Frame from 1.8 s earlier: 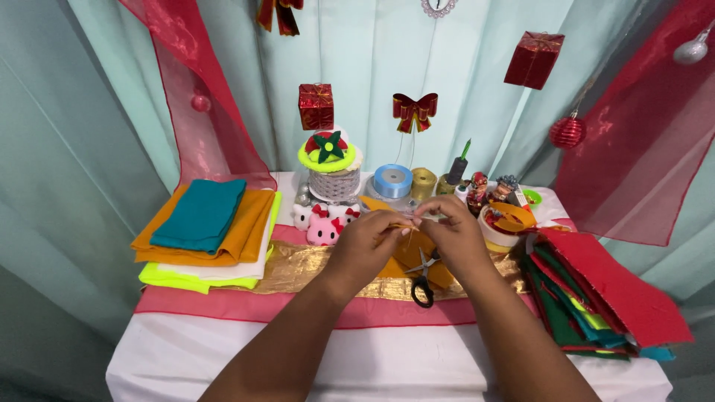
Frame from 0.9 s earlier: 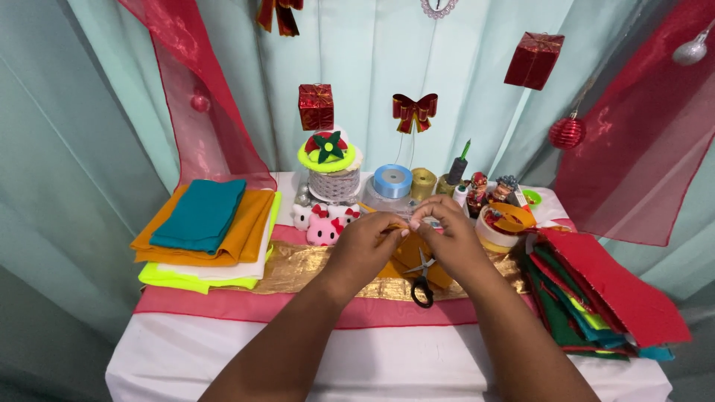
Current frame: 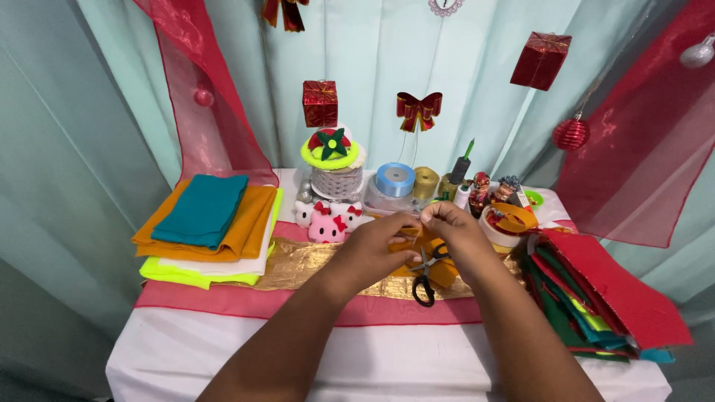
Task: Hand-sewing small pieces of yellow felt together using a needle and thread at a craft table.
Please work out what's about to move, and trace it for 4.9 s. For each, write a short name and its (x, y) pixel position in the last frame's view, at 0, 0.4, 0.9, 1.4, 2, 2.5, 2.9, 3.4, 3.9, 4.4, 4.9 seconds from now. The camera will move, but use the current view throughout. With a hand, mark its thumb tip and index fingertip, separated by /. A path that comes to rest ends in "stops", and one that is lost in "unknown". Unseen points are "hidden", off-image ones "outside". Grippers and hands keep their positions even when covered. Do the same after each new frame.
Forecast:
stitched yellow felt piece: (409, 234) (412, 236) (406, 231) (408, 234) (415, 241) (414, 241) (409, 236) (414, 250) (413, 254) (389, 227) (416, 255)
sewing needle with thread: (420, 216) (423, 217) (424, 210) (460, 200) (463, 202) (464, 204) (466, 205) (481, 201) (492, 196) (435, 225) (492, 190)
left hand: (417, 260)/(423, 228) (414, 250)/(419, 231) (414, 241)/(414, 224) (408, 239)/(412, 227) (414, 245)/(418, 236) (410, 244)/(414, 235) (404, 241)/(409, 234) (408, 239)/(414, 234) (406, 234)/(414, 226) (371, 207)/(374, 203) (409, 239)/(418, 228)
right hand: (421, 220)/(419, 220) (425, 209)/(420, 215) (428, 208)/(424, 206) (474, 194)/(475, 194) (480, 198)/(477, 197) (481, 200)/(480, 199) (483, 201)/(481, 201) (501, 198)/(499, 196) (512, 193)/(511, 192) (447, 222)/(449, 221) (509, 187)/(509, 186)

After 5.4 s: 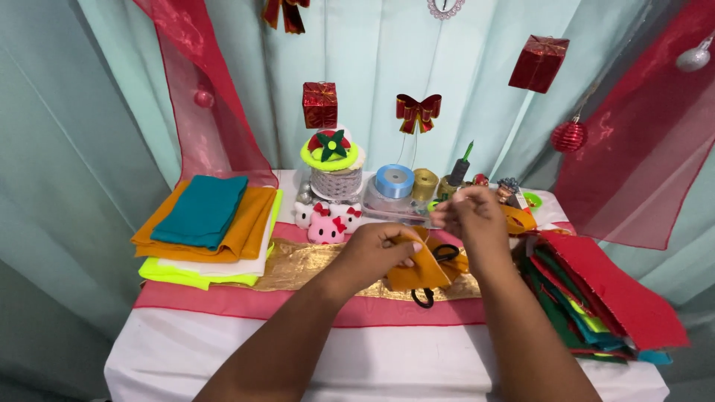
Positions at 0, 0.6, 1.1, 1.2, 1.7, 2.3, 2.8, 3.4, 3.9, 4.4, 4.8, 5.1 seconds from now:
stitched yellow felt piece: (418, 266) (396, 253) (397, 241) (395, 241) (391, 242) (391, 242) (390, 232) (385, 215) (389, 254) (401, 270) (398, 263) (397, 264)
black-handled scissors: (430, 284) (424, 277) (434, 270) (436, 267) (459, 249) (449, 235) (456, 207) (467, 193) (462, 193) (445, 213) (442, 231) (446, 243)
yellow felt strip: hidden hidden hidden hidden (437, 231) (412, 213) (397, 204) stops
left hand: (416, 247)/(423, 236) (388, 223)/(392, 221) (388, 217)/(390, 210) (386, 217)/(388, 209) (379, 219)/(388, 206) (380, 221)/(390, 208) (385, 222)/(387, 209) (369, 209)/(370, 190) (385, 229)/(400, 212) (391, 245)/(404, 239) (396, 241)/(404, 206) (394, 241)/(404, 202)
right hand: (459, 196)/(460, 195) (419, 285)/(432, 255) (439, 297)/(430, 267) (439, 292)/(429, 270) (459, 254)/(449, 242) (449, 244)/(428, 221) (452, 219)/(446, 186) (464, 206)/(468, 180) (463, 208)/(464, 182) (451, 223)/(443, 194) (447, 239)/(431, 215) (443, 255)/(431, 233)

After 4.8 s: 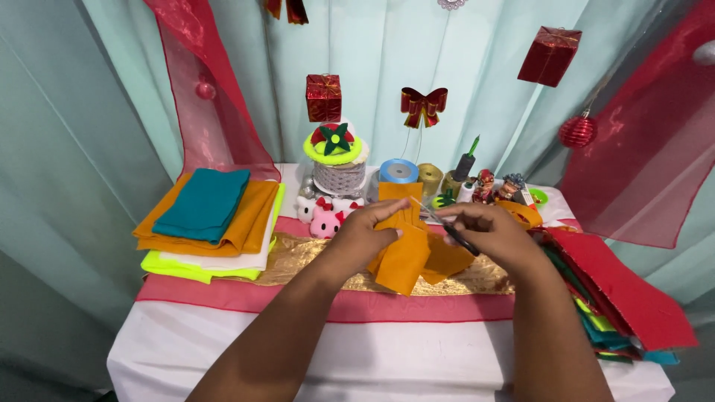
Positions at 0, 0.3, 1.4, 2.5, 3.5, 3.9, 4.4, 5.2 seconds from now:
stitched yellow felt piece: (402, 260) (402, 261) (400, 265) (417, 254) (411, 245) (432, 229) (413, 266) (394, 273)
black-handled scissors: (449, 228) (452, 241) (444, 243) (456, 262) stops
sewing needle with thread: hidden hidden hidden hidden hidden hidden (426, 212) (449, 197)
left hand: (401, 238)/(410, 202) (399, 237)/(409, 198) (397, 240)/(410, 202) (409, 240)/(410, 194) (394, 220)/(391, 184) (397, 212)/(396, 182) (405, 243)/(412, 202) (401, 243)/(411, 226)
right hand: (453, 236)/(437, 212) (448, 253)/(436, 230) (449, 254)/(433, 234) (429, 252)/(424, 247) (421, 239)/(420, 228) (439, 211)/(441, 203) (432, 209)/(428, 208) (459, 197)/(451, 194)

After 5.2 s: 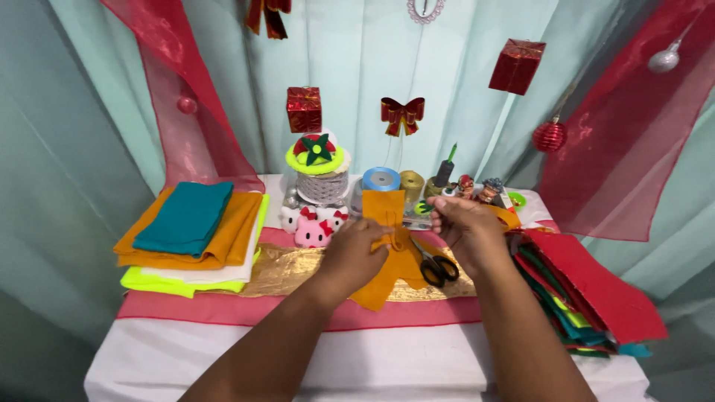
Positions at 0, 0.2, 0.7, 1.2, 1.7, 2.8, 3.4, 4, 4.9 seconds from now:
sewing needle with thread: (429, 202) (416, 214) (413, 218) (409, 221) (398, 232) (401, 224) (393, 219) (379, 216) (383, 220)
left hand: (384, 249)/(393, 232) (418, 230)/(422, 223) (398, 225)/(403, 234) (395, 234)/(399, 229) (390, 234)/(391, 233) (389, 224)/(394, 226) (384, 221)/(390, 223) (374, 216)/(379, 215) (378, 223)/(380, 219)
right hand: (439, 201)/(431, 199) (421, 205)/(414, 203) (427, 202)/(427, 199) (437, 199)/(434, 203) (455, 195)/(451, 201) (413, 226)/(407, 219) (446, 205)/(441, 199) (522, 197)/(525, 197) (418, 223)/(414, 217)

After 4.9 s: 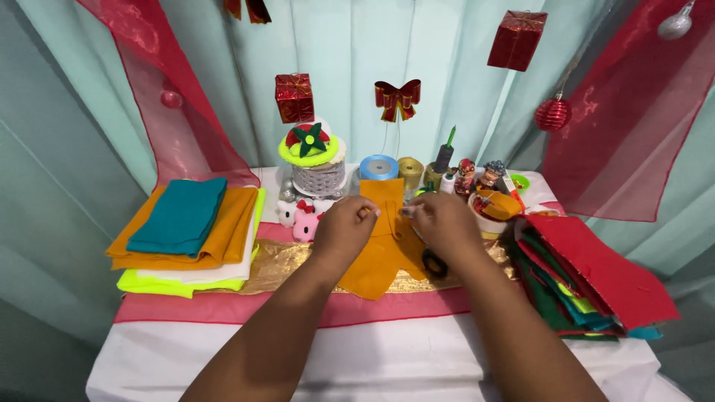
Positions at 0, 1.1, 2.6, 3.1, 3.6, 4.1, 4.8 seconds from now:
white thread spool: (448, 183) (448, 183) (447, 187) (393, 204) (378, 197) (369, 193) (384, 202)
sewing needle with thread: (379, 211) (389, 222) (389, 221) hidden hidden hidden hidden
left hand: (374, 215)/(376, 211) (380, 226)/(388, 220) (382, 227)/(389, 215) (391, 221)/(392, 195) (380, 204)/(380, 195) (371, 195)/(370, 189) (388, 208)/(384, 201)
right hand: (416, 212)/(411, 206) (410, 227)/(409, 223) (443, 194)/(453, 181) (407, 203)/(411, 189) (438, 187)/(429, 189) (467, 176)/(459, 177) (393, 218)/(389, 215)

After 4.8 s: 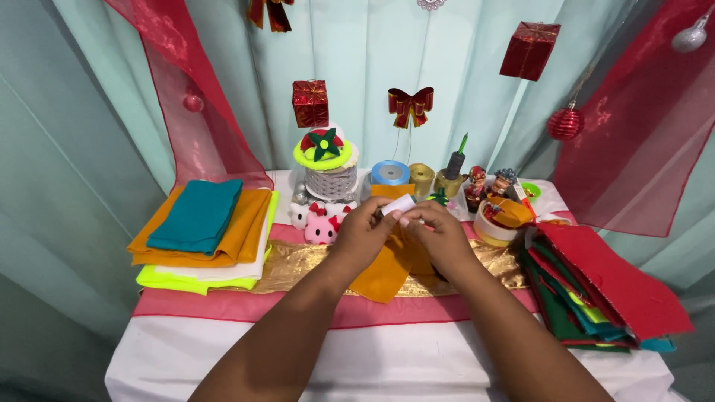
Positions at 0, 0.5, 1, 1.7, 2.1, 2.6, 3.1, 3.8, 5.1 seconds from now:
white thread spool: (398, 207) (354, 178) (363, 179) (392, 198) (390, 203) (372, 194) (367, 200) (362, 199) hidden
left hand: (400, 212)/(396, 206) (349, 187)/(352, 180) (358, 187)/(361, 180) (393, 204)/(390, 198) (389, 203)/(386, 194) (366, 190)/(366, 186) (357, 189)/(362, 186) (349, 189)/(356, 189) (389, 210)/(395, 194)
right hand: (404, 223)/(400, 220) (487, 180)/(489, 185) (531, 181)/(533, 179) (395, 222)/(394, 214) (439, 193)/(436, 194) (490, 180)/(483, 184) (563, 169)/(554, 173) (605, 178)/(600, 178) (438, 218)/(431, 213)

